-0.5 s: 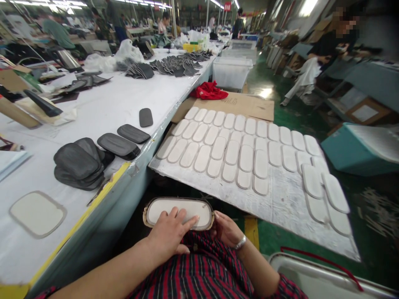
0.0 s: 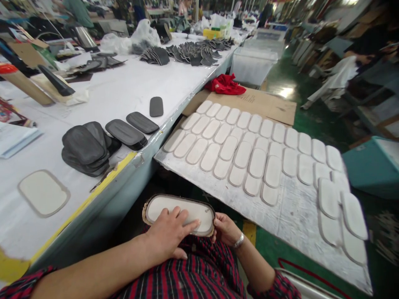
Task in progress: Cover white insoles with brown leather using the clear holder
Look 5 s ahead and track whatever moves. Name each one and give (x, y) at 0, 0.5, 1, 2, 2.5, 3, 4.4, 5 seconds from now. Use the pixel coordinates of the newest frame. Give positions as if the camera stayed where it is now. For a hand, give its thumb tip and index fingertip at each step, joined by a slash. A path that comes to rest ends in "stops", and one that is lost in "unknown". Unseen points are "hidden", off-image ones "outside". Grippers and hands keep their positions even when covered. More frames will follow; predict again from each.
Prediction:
left hand: (186, 260)/(200, 221) (182, 266)/(190, 220) (148, 204)/(153, 207) (188, 211)/(200, 191) (173, 217)/(189, 192) (154, 211)/(166, 197) (176, 234)/(169, 224) (181, 236)/(173, 224)
right hand: (214, 220)/(214, 225) (207, 217)/(215, 226) (208, 217)/(214, 226) (208, 210)/(206, 199) (205, 200)/(199, 201) (163, 193)/(160, 198) (185, 228)/(187, 231) (199, 238)/(195, 241)

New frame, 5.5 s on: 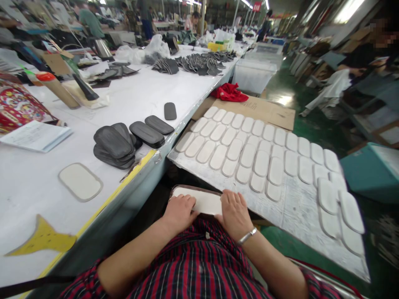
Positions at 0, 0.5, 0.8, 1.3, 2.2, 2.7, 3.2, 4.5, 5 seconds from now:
brown leather bag with white oval insole base: (198, 201) (191, 199) (187, 198) (189, 207) (197, 204) (196, 200) stops
yellow forked flat tool: (44, 239) (44, 239) (44, 239) (44, 239) (232, 206) (228, 206) (223, 210) (224, 217) (233, 202)
left hand: (198, 210)/(193, 205) (178, 212)/(173, 187) (177, 205)/(173, 187) (99, 241)/(71, 218) (211, 249)/(219, 223) (221, 226)/(221, 190) (219, 227)/(220, 190) (224, 230)/(227, 190) (210, 211)/(216, 181)
right hand: (218, 215)/(218, 197) (192, 217)/(190, 181) (180, 211)/(180, 180) (190, 194)/(191, 174) (236, 207)/(228, 201) (231, 193)/(233, 203) (227, 193)/(229, 201) (232, 203)/(233, 210) (242, 197)/(241, 204)

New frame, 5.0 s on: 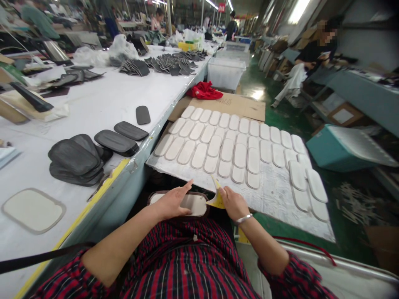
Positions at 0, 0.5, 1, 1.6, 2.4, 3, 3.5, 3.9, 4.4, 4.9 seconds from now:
yellow forked flat tool: (218, 198) (210, 226) (211, 223) (210, 217) (196, 228) (173, 227) (177, 187) (166, 188) (165, 192) (179, 194)
left hand: (190, 212)/(192, 181) (190, 236)/(192, 190) (199, 227)/(196, 187) (198, 224)/(195, 190) (168, 219)/(172, 188) (156, 202)/(163, 182) (136, 197)/(156, 190) (133, 197)/(154, 192) (146, 202)/(155, 203) (148, 198)/(156, 193)
right hand: (219, 193)/(221, 199) (207, 229)/(211, 227) (205, 221)/(209, 221) (206, 215)/(210, 218) (190, 226)/(193, 230) (167, 227)/(166, 232) (166, 183)/(173, 183) (143, 190)/(154, 188) (145, 196)/(155, 193) (159, 191)/(170, 193)

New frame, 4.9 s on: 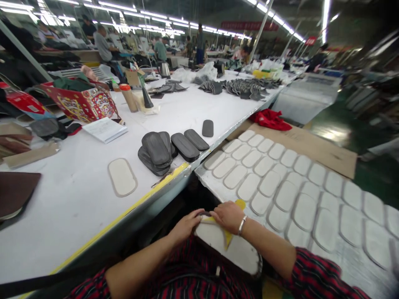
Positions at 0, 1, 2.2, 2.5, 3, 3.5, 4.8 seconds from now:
brown leather bag with white oval insole base: (228, 245) (223, 241) (225, 248) (224, 246) (226, 243) (232, 262) (226, 242)
yellow forked flat tool: (227, 224) hidden (210, 260) (189, 247) (188, 247) (195, 256) (281, 262)
left hand: (201, 214)/(206, 211) (197, 222)/(190, 225) (177, 210)/(190, 209) (185, 208)/(203, 207) (204, 206)/(215, 215) (217, 227)/(212, 226) (208, 234)/(209, 211)

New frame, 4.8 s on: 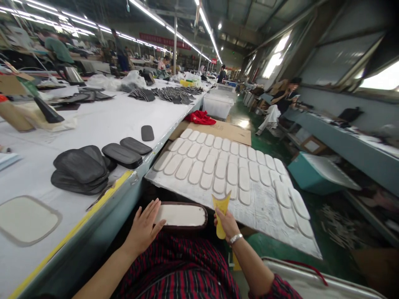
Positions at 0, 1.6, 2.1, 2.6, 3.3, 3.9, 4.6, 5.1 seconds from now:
brown leather bag with white oval insole base: (178, 216) (171, 225) (176, 222) (173, 218) (180, 218) (174, 204) hidden hidden
yellow forked flat tool: (221, 211) (85, 252) (4, 292) outside stops
brown oval leather piece with dark gray back: (80, 164) (80, 164) (80, 164) (76, 166) (122, 196) (175, 228) (182, 214) (183, 214)
left hand: (163, 220)/(160, 202) (39, 253)/(59, 248) unknown
right hand: (215, 207)/(216, 212) (173, 223)/(172, 227) (177, 208)/(181, 212) (166, 205)/(171, 215) (151, 243)/(154, 215) (200, 235)/(196, 220) (197, 211)/(197, 214) (200, 209)/(200, 212)

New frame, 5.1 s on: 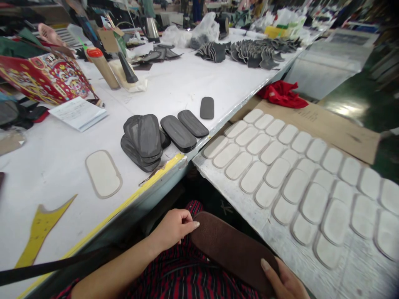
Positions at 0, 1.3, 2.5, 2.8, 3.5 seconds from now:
brown oval leather piece with dark gray back: (234, 250) (241, 247) (257, 268) (258, 281) (236, 270)
left hand: (199, 223)/(191, 230) (200, 221)/(189, 230) (202, 225)/(191, 229) (202, 227)/(191, 230) (202, 255)/(193, 215)
right hand: (262, 260)/(254, 252) (268, 265)/(272, 284) (270, 271)/(277, 296) (268, 276)/outside (216, 275)/(224, 235)

